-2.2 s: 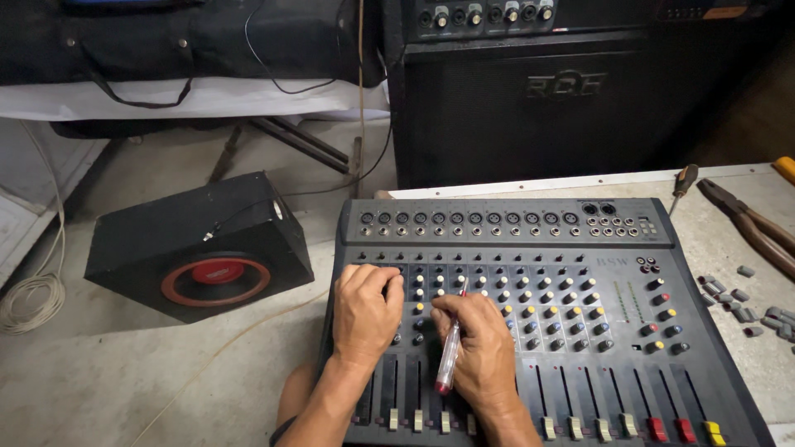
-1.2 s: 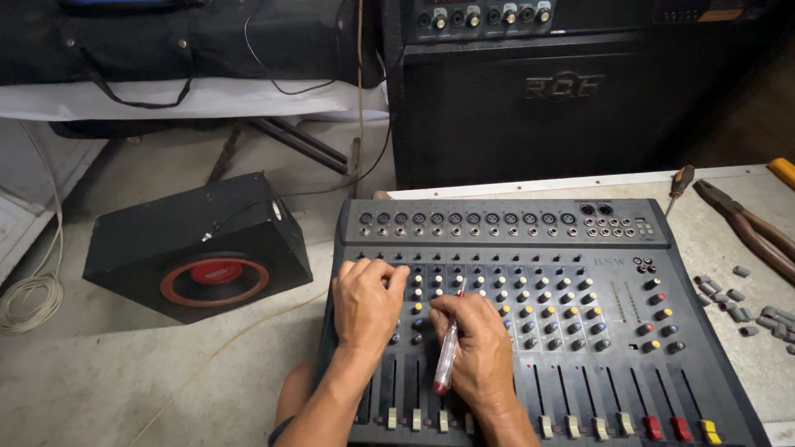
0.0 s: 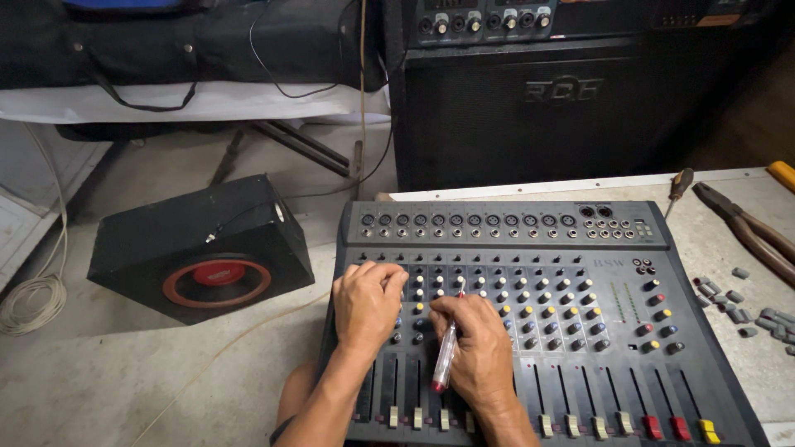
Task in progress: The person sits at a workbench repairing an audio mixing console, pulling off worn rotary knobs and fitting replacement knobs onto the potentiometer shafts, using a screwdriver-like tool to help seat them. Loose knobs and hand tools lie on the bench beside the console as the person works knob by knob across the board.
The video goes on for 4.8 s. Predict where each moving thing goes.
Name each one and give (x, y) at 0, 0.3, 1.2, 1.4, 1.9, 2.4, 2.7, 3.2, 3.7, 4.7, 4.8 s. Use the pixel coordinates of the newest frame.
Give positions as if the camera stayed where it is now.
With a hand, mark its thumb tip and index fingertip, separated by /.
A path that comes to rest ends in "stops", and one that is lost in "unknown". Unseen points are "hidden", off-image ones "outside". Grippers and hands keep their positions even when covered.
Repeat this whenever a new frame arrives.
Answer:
clear tester screwdriver with red cap: (448, 343) (447, 340) (461, 341) (507, 365) (582, 401) (562, 393) (578, 396) (567, 394) (763, 374) (762, 326) (759, 329)
left hand: (404, 275)/(399, 276) (393, 274)/(395, 272) (389, 256)/(386, 269) (385, 254)/(383, 267) (390, 263)/(382, 268) (502, 321)/(497, 318) (560, 340)/(543, 307) (557, 364)/(547, 312) (573, 376)/(549, 298) (751, 389)/(717, 307) (750, 392)/(712, 309)
right hand: (433, 317)/(438, 305) (432, 315)/(436, 304) (439, 306)/(444, 299) (486, 324)/(493, 315) (564, 361)/(576, 352) (549, 360)/(560, 349) (567, 351)/(576, 339) (562, 363)/(572, 353) (764, 351)/(779, 344) (765, 314)/(780, 313) (771, 320)/(781, 314)

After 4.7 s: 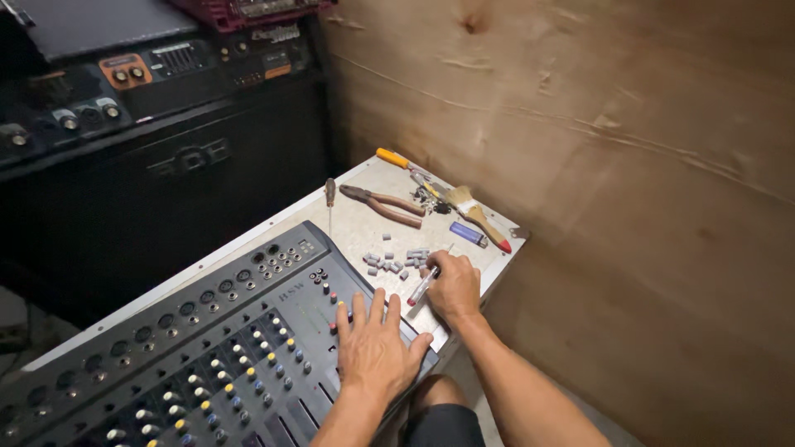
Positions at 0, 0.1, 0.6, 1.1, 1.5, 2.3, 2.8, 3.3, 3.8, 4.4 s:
clear tester screwdriver with red cap: (427, 279) (427, 282) (417, 287) (416, 282) (416, 297) (395, 303) (390, 307) (367, 321) (324, 352) (249, 418)
small gray knob with white top: hidden hidden hidden hidden (400, 281) (386, 279) (377, 286) (349, 293) (303, 324) (215, 389)
left hand: (428, 336)/(392, 293) (430, 338)/(392, 295) (423, 335)/(387, 292) (418, 332)/(383, 291) (412, 334)/(381, 283) (396, 332)/(374, 279) (390, 340)/(365, 286) (365, 355)/(335, 294) (309, 392)/(282, 331) (202, 429)/(195, 396)
right hand: (424, 271)/(429, 265) (428, 272)/(430, 266) (419, 275)/(416, 267) (415, 271)/(415, 262) (399, 284)/(403, 276) (388, 289)/(387, 277) (377, 294)/(380, 285) (351, 302)/(353, 292) (308, 332)/(309, 321) (232, 394)/(231, 380)

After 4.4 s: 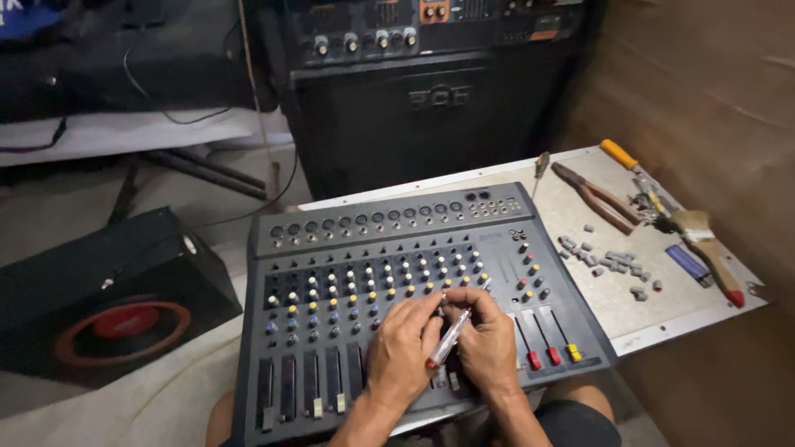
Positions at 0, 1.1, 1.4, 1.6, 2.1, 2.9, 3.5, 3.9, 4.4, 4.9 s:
clear tester screwdriver with red cap: (453, 333) (492, 353) (489, 354) (490, 353) (487, 349) (482, 355) (473, 353) (471, 352) (486, 352) (485, 356)
small gray knob with white top: (443, 298) (426, 315) (426, 315) (424, 315) (424, 316) (418, 313) (417, 313) (415, 312) (421, 315) (425, 318)
left hand: (434, 321)/(437, 296) (422, 319)/(420, 306) (420, 319)/(425, 304) (417, 318)/(422, 303) (417, 318)/(422, 303) (414, 316)/(417, 303) (410, 317)/(416, 299) (409, 317)/(417, 301) (415, 320)/(415, 307) (419, 322)/(418, 310)
right hand: (448, 309)/(448, 298) (446, 328)/(443, 319) (440, 328)/(443, 319) (440, 327)/(443, 320) (437, 325)/(440, 319) (435, 326)/(439, 320) (429, 326)/(431, 317) (428, 325)/(430, 317) (440, 325)/(441, 318) (439, 332)/(442, 324)

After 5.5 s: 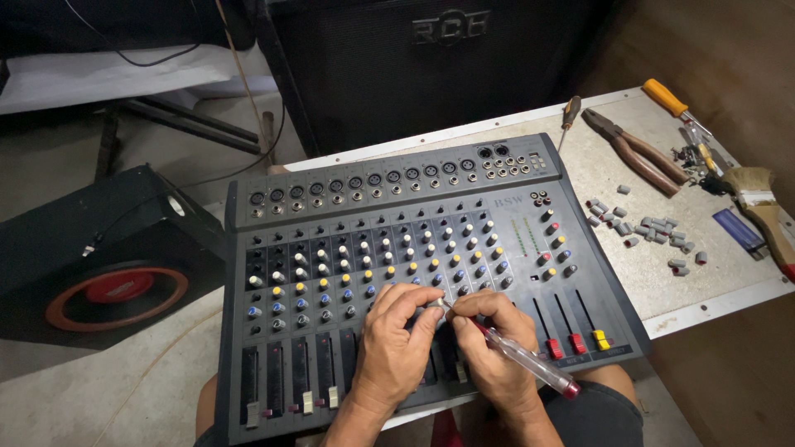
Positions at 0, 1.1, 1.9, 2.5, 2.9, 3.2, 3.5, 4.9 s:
clear tester screwdriver with red cap: (512, 348) (520, 345) (520, 340) (519, 340) (521, 340) (518, 338) (517, 340) (501, 329)
small gray knob with white top: (443, 304) (444, 306) (443, 308) (441, 309) (439, 305) (440, 304) (442, 307) (426, 296)
left hand: (436, 309)/(436, 295) (437, 311)/(436, 296) (435, 310)/(433, 298) (434, 312)/(434, 300) (431, 308)/(434, 295) (431, 307)/(435, 294) (436, 311)/(437, 297) (418, 293)/(418, 285)
right hand: (458, 317)/(461, 310) (465, 317)/(466, 313) (462, 319)/(463, 316) (459, 316)/(460, 314) (464, 313)/(466, 309) (461, 315)/(464, 313) (460, 315)/(463, 313) (450, 305)/(450, 296)

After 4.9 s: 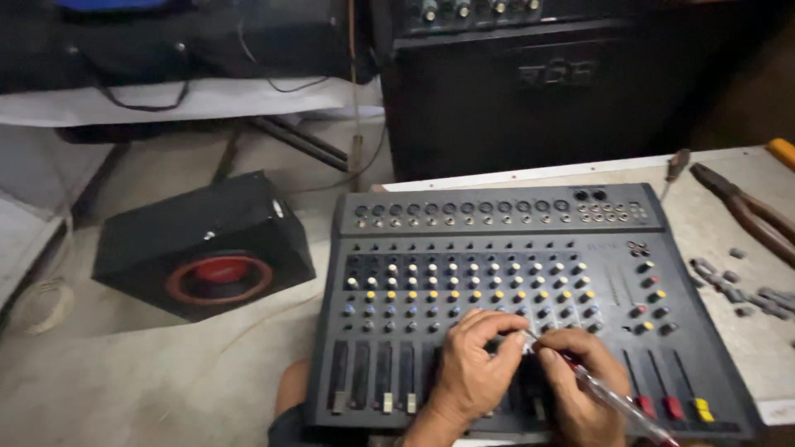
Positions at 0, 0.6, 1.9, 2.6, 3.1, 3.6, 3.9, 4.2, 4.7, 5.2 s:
left hand: (516, 334)/(516, 325) (511, 332)/(514, 323) (512, 337)/(513, 325) (515, 339)/(516, 330) (512, 337)/(516, 328) (506, 335)/(511, 325) (510, 344)/(513, 334) (508, 349)/(507, 336) (507, 352)/(507, 342) (508, 354)/(507, 344)
right hand: (543, 352)/(544, 342) (540, 352)/(549, 349) (541, 354)/(549, 352) (543, 353)/(550, 353) (550, 358)/(555, 359) (545, 357)/(551, 354) (539, 360)/(544, 358) stops

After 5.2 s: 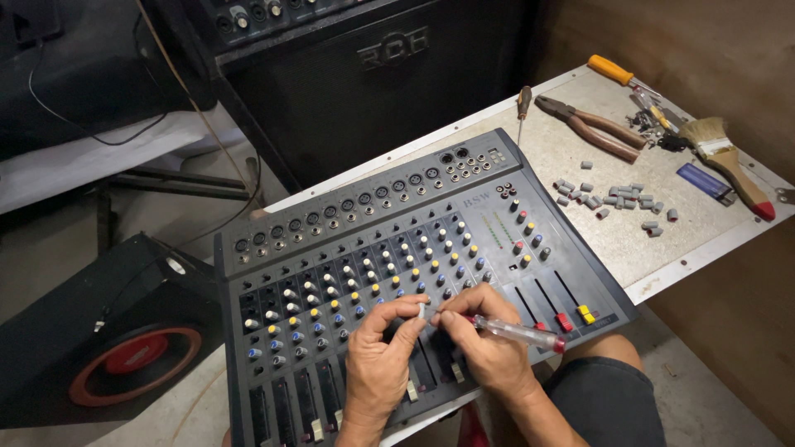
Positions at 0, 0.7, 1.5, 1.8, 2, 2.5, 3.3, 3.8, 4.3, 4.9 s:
clear tester screwdriver with red cap: (499, 328) (501, 329) (499, 331) (499, 329) (497, 328) (496, 329) (486, 322) (438, 403) outside outside
small gray knob with white top: (422, 309) (418, 305) (419, 310) (420, 312) (420, 311) (418, 310) (398, 304) (327, 384) (295, 426) outside
left hand: (421, 321)/(418, 313) (410, 317)/(414, 303) (420, 323)/(415, 310) (421, 322)/(415, 309) (420, 323)/(415, 312) (416, 321)/(414, 310) (398, 312)/(391, 300) (319, 391)/(325, 373) (283, 436)/(286, 413) outside
right hand: (446, 316)/(450, 317) (448, 319)/(454, 321) (443, 323)/(450, 323) (444, 318)/(448, 318) (444, 316)/(448, 317) (443, 319)/(447, 320) (440, 306)/(448, 304) (381, 385)/(386, 362) outside/(371, 444) outside

